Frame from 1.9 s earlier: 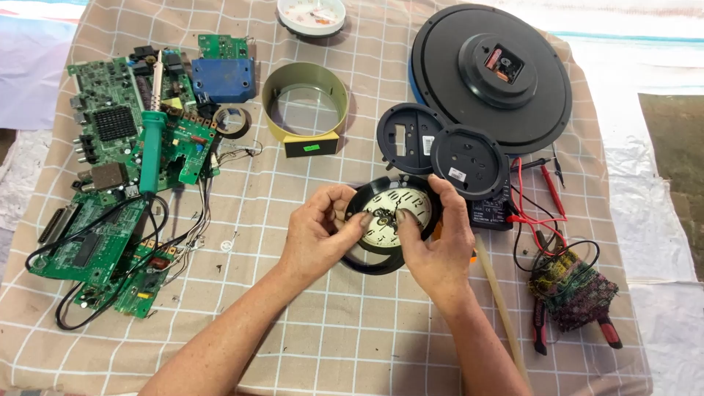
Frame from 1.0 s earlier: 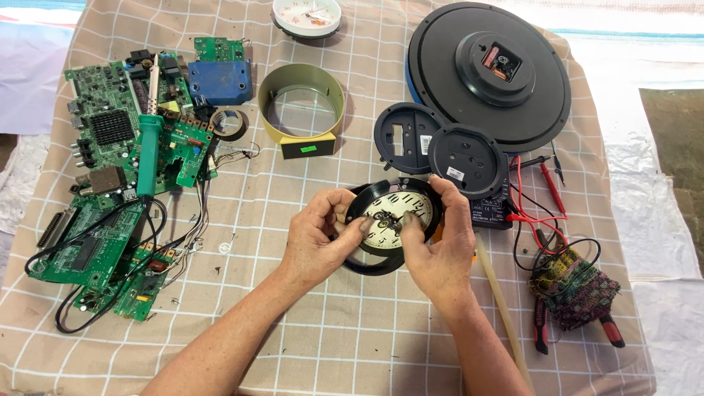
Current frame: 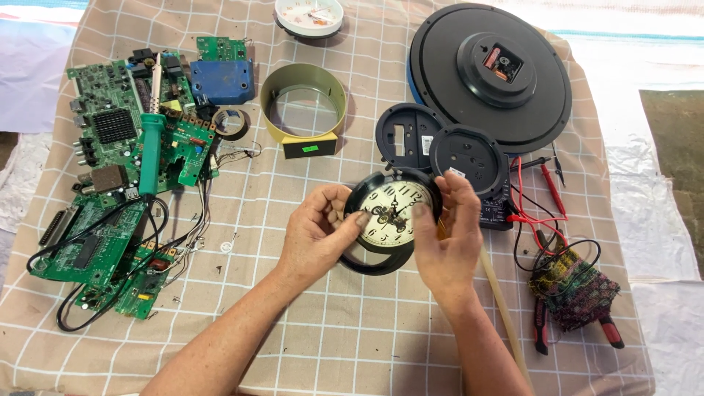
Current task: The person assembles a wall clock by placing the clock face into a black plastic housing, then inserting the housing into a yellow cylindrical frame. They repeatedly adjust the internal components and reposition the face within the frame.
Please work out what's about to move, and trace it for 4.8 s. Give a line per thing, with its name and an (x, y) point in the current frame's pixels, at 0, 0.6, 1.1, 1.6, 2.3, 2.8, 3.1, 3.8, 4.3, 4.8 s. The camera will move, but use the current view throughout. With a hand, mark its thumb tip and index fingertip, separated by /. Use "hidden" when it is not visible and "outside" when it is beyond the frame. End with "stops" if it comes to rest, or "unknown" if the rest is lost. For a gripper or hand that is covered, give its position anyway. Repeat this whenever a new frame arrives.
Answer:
cream clock face with black backing plate: (393, 211) (389, 202) (384, 208) (389, 206) (387, 206) (388, 202) (391, 204) (392, 204) (398, 209) (415, 205)
left hand: (364, 215)/(355, 198) (355, 208)/(343, 191) (347, 199)/(337, 179) (348, 199)/(342, 183) (355, 204)/(343, 182) (353, 203)/(340, 177) (353, 205)/(341, 177) (350, 202)/(341, 177) (358, 207)/(350, 180) (355, 206)/(353, 182)
right hand: (419, 208)/(447, 175) (423, 208)/(438, 186) (420, 208)/(430, 188) (426, 204)/(434, 187) (423, 206)/(433, 186) (451, 200)/(439, 187) (439, 205)/(432, 197) (426, 230)/(416, 220) (424, 227)/(423, 200) (446, 224)/(444, 205)

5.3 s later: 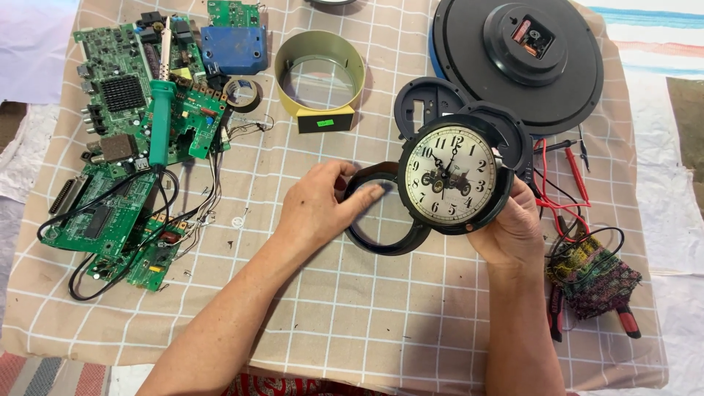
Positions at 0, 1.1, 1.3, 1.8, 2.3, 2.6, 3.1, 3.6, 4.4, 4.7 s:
cream clock face with black backing plate: (453, 175) (464, 177) (459, 179) (441, 187) (426, 191) (414, 190) (414, 190) (446, 179) (485, 168) (446, 185)
black plastic ring housing: (387, 209) (373, 183) (371, 185) (371, 188) (371, 187) (371, 187) (371, 188) (374, 190) (377, 191) (372, 194)
left hand: (381, 189)/(355, 172) (341, 152)/(336, 132) (342, 149)/(341, 131) (350, 154)/(346, 137) (352, 155)/(345, 138) (350, 154)/(345, 138) (350, 155)/(347, 140) (359, 168)/(349, 146) (348, 157)/(344, 141) (347, 153)/(348, 144)
right hand: (489, 190)/(486, 180) (495, 194)/(495, 179) (492, 193)/(491, 173) (469, 205)/(471, 184) (445, 209)/(454, 191) (426, 212)/(435, 194) (436, 205)/(442, 188) (471, 195)/(476, 176) (521, 186)/(517, 172) (479, 199)/(481, 179)

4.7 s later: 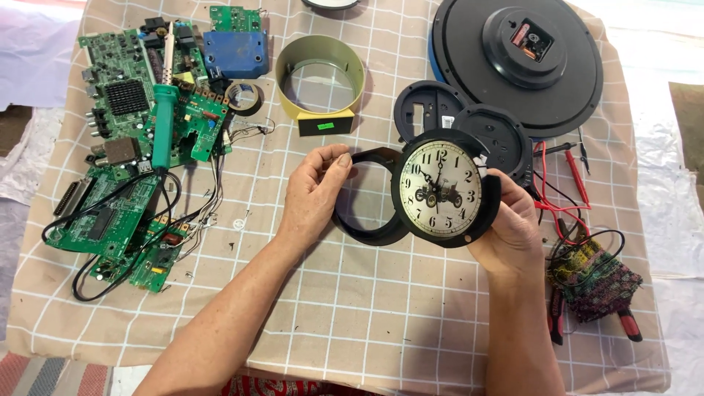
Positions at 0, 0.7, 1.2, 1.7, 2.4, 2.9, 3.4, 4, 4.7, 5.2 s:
cream clock face with black backing plate: (445, 188) (411, 193) (387, 195) (389, 195) (410, 191) (474, 163) (393, 201) (394, 199) (386, 204) (389, 207)
black plastic ring housing: (372, 197) (375, 197) (375, 199) (380, 201) (382, 198) (387, 196) (387, 198) (389, 199) (385, 208) (387, 210)
left hand: (348, 156)/(349, 148) (342, 152)/(349, 149) (345, 153)/(355, 151) (349, 156)/(358, 155) (361, 167)/(356, 155) (352, 176)/(354, 153) (356, 172)/(355, 157) (356, 173)/(356, 159) (355, 168)/(365, 158) (354, 165)/(363, 161)
right hand: (478, 203)/(480, 182) (416, 212)/(424, 197) (391, 217)/(394, 207) (387, 219)/(391, 209) (411, 214)/(416, 202) (471, 189)/(480, 177) (398, 224)/(400, 214) (396, 217)/(398, 208) (396, 227)/(391, 218) (398, 227)/(392, 219)

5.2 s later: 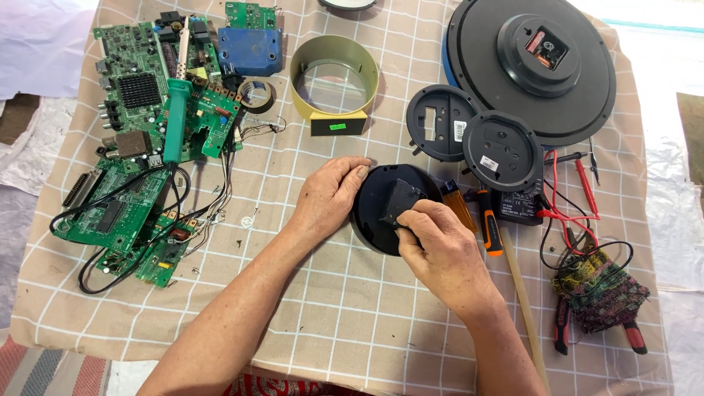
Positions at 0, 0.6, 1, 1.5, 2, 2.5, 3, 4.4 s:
cream clock face with black backing plate: (397, 208) (401, 205) (407, 207) (404, 232) (396, 236) (399, 237) (396, 244) (400, 234)
black plastic ring housing: (394, 211) (396, 209) (400, 209) (398, 230) (401, 227) (401, 227) (401, 227) (399, 234)
left hand: (364, 164)/(372, 161) (368, 174)/(372, 163) (368, 182)/(371, 166) (357, 231)/(352, 208) (365, 243)/(364, 222) (379, 243)/(380, 250) (375, 251)/(381, 255) (361, 204)/(363, 196)
right hand: (405, 228)/(400, 219) (412, 225)/(408, 215) (415, 231)/(415, 224) (407, 250)/(406, 242) (399, 262)/(401, 254) (401, 267)/(409, 247) (396, 281)/(417, 253) (388, 257)/(403, 239)

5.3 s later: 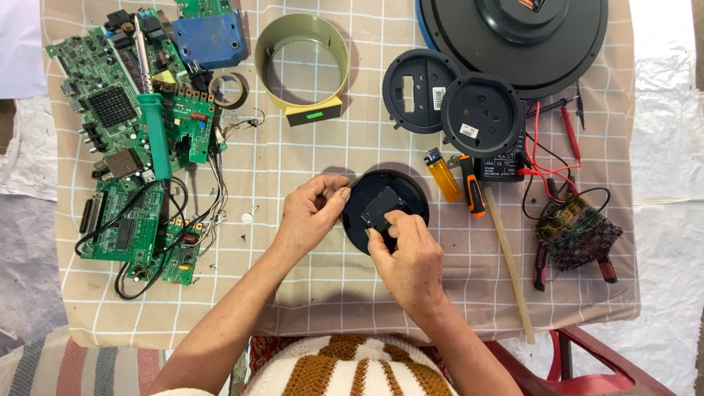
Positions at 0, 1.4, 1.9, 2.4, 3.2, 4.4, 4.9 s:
cream clock face with black backing plate: (384, 213) (384, 212) (384, 213) (388, 213) (393, 211) (398, 217) (397, 221)
left hand: (345, 192)/(347, 183) (344, 190)/(344, 182) (348, 190)/(351, 182) (358, 222)/(351, 185) (366, 242)/(344, 197) (367, 247)/(347, 196) (366, 255)/(344, 214)
right hand: (373, 231)/(386, 218) (375, 230)/(385, 220) (373, 231)/(383, 221) (378, 229)/(390, 220) (384, 229)/(398, 218) (394, 235)/(411, 224) (387, 237)/(401, 226)

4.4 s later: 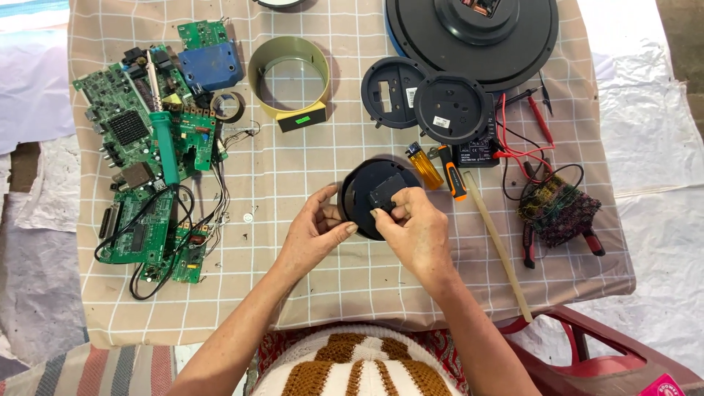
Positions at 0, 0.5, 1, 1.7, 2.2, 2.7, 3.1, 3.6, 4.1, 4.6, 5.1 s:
cream clock face with black backing plate: (382, 198) (383, 203) (384, 206) (377, 208) (375, 211) (390, 207) (400, 213) (372, 213) stops
black plastic ring housing: (381, 197) (381, 203) (383, 205) (378, 208) (377, 209) (377, 210) (366, 213) stops
left hand: (356, 228)/(336, 186) (357, 237)/(335, 204) (359, 239)/(336, 205) (341, 214)/(331, 197) (341, 198)/(340, 184) (348, 207)/(338, 188) (359, 176)/(364, 167) (324, 210)/(327, 199) (331, 218)/(326, 200) (333, 206)/(336, 187) (333, 204)/(339, 185)
right hand: (379, 214)/(394, 203) (374, 219)/(387, 208) (369, 221)/(381, 209) (371, 230)/(377, 216) (366, 230)/(373, 218) (388, 225)/(395, 216) (398, 235)/(404, 224) (371, 235)/(377, 224) (365, 234)/(367, 218) (370, 238)/(368, 219) (371, 239)/(367, 220)

